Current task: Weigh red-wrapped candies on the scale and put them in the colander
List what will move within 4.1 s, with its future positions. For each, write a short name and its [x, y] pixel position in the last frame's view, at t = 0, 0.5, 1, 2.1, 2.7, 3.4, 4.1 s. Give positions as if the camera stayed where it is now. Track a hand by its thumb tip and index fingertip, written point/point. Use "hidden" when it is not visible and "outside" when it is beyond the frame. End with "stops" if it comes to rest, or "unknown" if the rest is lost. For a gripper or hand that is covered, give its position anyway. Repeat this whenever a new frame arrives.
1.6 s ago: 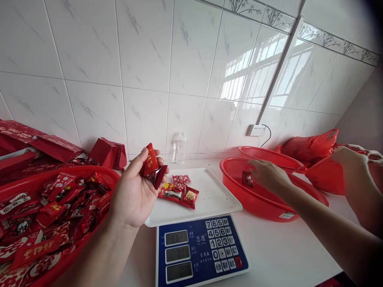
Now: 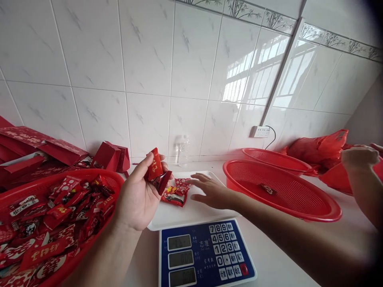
red and white patterned candy: [183, 184] [182, 184] [232, 171] hidden hidden hidden hidden
red and yellow candy packet: [174, 195] [174, 195] [174, 195] [173, 192] [244, 173] hidden hidden
bright red candy with gold lettering: [154, 166] [155, 165] [157, 166] [157, 166] [168, 172] [188, 184] [200, 192]
dark red foil candy: [163, 182] [164, 181] [165, 182] [166, 182] [175, 187] [186, 198] [184, 185]
left hand: [153, 156]/[158, 155] [153, 155]/[159, 154] [155, 155]/[161, 157] [154, 155]/[160, 155] [167, 159]/[172, 160] [199, 185]/[192, 184] [187, 177]/[183, 176]
right hand: [191, 196]/[186, 181] [185, 186]/[181, 184] [230, 171]/[230, 176] [184, 196]/[175, 194] [256, 175]/[248, 169] [190, 180]/[189, 187] [199, 186]/[196, 190]

